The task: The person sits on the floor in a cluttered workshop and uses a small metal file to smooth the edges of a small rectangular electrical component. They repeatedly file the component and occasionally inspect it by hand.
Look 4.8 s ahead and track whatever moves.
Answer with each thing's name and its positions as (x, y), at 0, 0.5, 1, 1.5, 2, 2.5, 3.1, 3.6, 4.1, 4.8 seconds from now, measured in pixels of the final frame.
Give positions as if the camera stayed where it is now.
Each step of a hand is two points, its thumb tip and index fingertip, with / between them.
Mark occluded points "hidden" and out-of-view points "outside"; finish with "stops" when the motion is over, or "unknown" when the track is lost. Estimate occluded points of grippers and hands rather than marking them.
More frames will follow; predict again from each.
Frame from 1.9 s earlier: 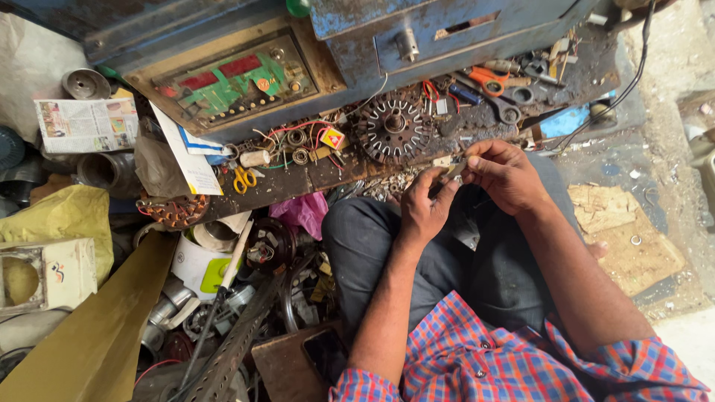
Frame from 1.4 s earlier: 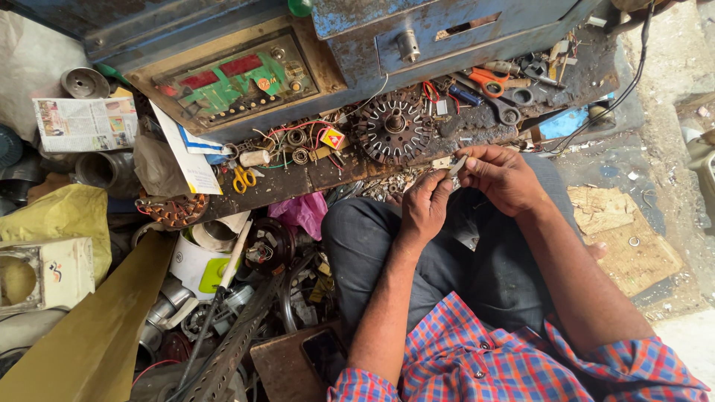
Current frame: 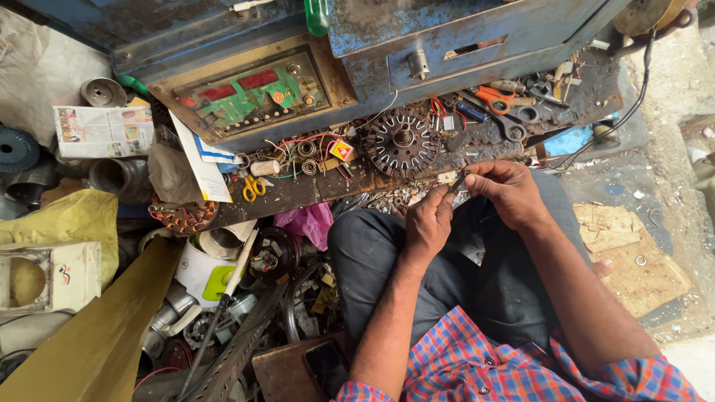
left hand: (450, 195)/(449, 187) (450, 194)/(446, 186) (454, 195)/(449, 189) (454, 200)/(459, 207) (454, 196)/(452, 195) (453, 196)/(451, 192) (452, 200)/(459, 211) (452, 196)/(451, 192) (451, 197)/(444, 192) (454, 197)/(458, 199)
right hand: (471, 181)/(467, 171) (470, 181)/(466, 170) (470, 181)/(465, 174) (466, 186)/(462, 182) (465, 180)/(461, 177) (466, 182)/(460, 177) (469, 180)/(460, 175) (465, 179)/(458, 178) (463, 180)/(461, 184) (467, 180)/(458, 179)

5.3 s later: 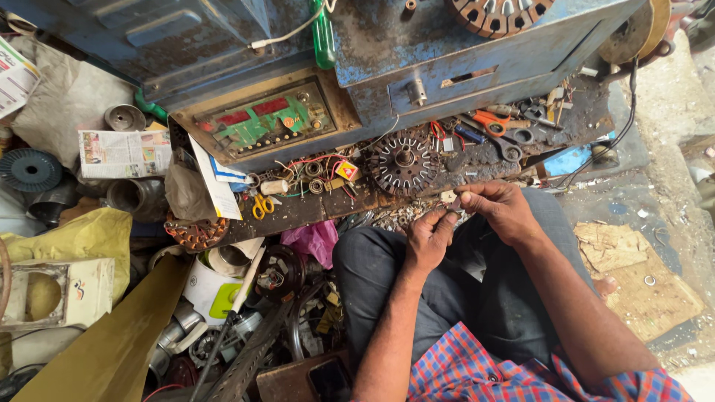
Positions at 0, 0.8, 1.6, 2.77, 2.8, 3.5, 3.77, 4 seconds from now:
small electrical component with thin wire: (459, 199) (460, 197) (457, 198) (471, 196) stops
right hand: (466, 197)/(458, 190) (465, 195)/(459, 196) (461, 196)/(462, 198) (478, 190)/(473, 190) (479, 191)/(473, 191) (481, 190)/(475, 189) (476, 190)/(476, 193) (479, 193)/(473, 195)

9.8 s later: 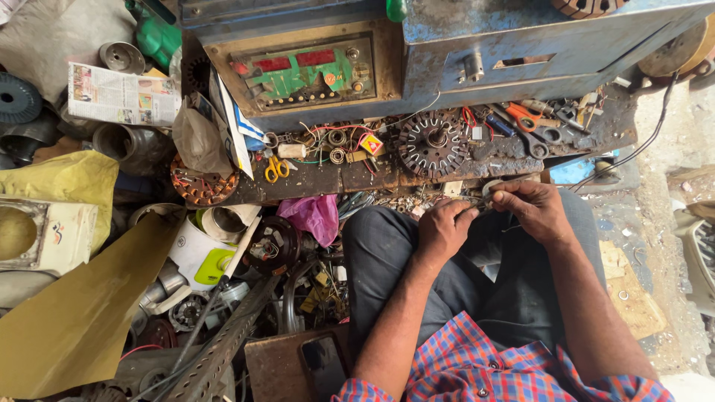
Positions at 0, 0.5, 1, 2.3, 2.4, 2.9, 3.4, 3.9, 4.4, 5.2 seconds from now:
small flat metal file: (481, 203) (484, 202) (485, 203) (477, 201) (477, 202) (476, 201) (472, 194) (473, 189) (485, 202) (483, 191)
small electrical component with thin wire: (490, 198) (491, 200) (494, 198) (505, 189) (503, 190) (500, 188) (496, 186) (495, 192) (494, 198) (530, 165)
left hand: (476, 210)/(469, 203) (477, 208)/(472, 211) (479, 212)/(476, 207) (476, 212)/(471, 201) (477, 212)/(471, 200) (477, 211)/(468, 200) (478, 201)/(465, 190) (478, 199)/(466, 189) (492, 210)/(489, 198) (475, 209)/(470, 207)
right hand: (499, 196)/(496, 190) (498, 202)/(495, 190) (502, 200)/(501, 189) (516, 183)/(507, 183) (514, 184)/(505, 183) (507, 185)/(498, 186) (503, 182)/(498, 177) (537, 1)/outside (499, 199)/(500, 188) (535, 165)/(524, 165)

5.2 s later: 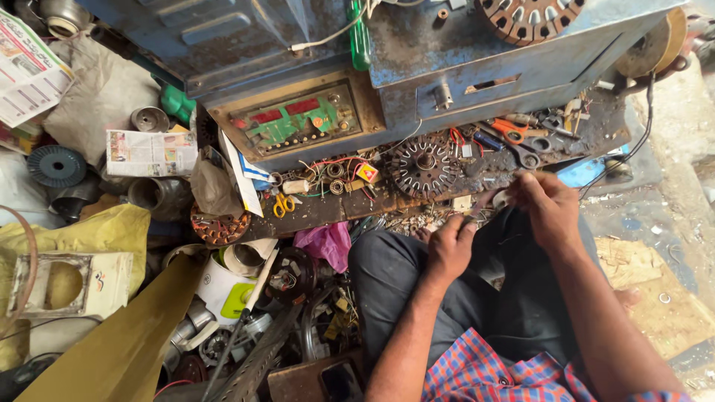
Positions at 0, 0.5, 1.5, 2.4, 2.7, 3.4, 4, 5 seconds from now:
small flat metal file: (478, 207) (451, 204) (473, 203) (477, 218) (471, 215) stops
small electrical component with thin wire: (518, 179) (487, 185) (488, 192) (480, 206) stops
left hand: (472, 225)/(467, 223) (463, 220)/(462, 218) (464, 216)/(464, 223) (474, 227)/(473, 225) (467, 220)/(463, 214) (462, 222)/(461, 209) (466, 225)/(473, 203) (469, 226)/(469, 206)
right hand: (523, 179)/(514, 179) (489, 194)/(484, 184) (496, 190)/(490, 182) (486, 205)/(482, 199) (483, 210)/(480, 204) (483, 214)/(478, 194) (480, 211)/(480, 206) (481, 212)/(480, 209)

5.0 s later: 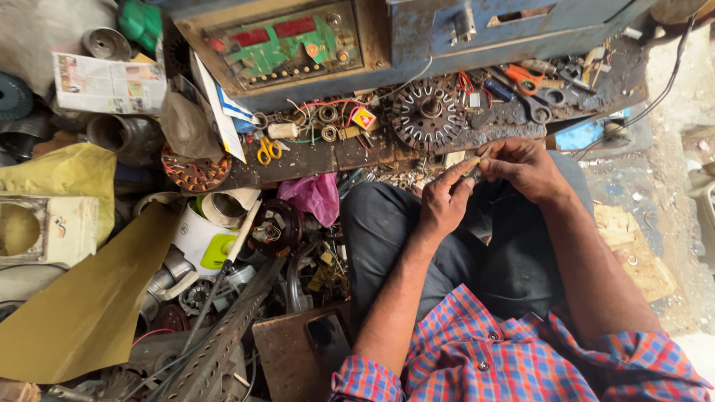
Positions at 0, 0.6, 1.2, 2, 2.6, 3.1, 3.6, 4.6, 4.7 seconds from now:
small electrical component with thin wire: (480, 163) (478, 162) (481, 158) (479, 161) (469, 161) (476, 162) (462, 168) (485, 154) (483, 156)
left hand: (472, 181)/(474, 160) (459, 173)/(457, 169) (465, 183)/(476, 155) (473, 179)/(477, 158) (467, 178)/(461, 168) (467, 179)/(465, 176) (461, 178)/(459, 176) stops
right hand: (485, 166)/(484, 164) (487, 165)/(481, 148) (485, 161)/(484, 155) (486, 164)/(484, 154) (474, 163)/(473, 163) (476, 154)/(477, 162) (466, 169)/(465, 173) (494, 151)/(488, 152) (492, 155)/(486, 155)

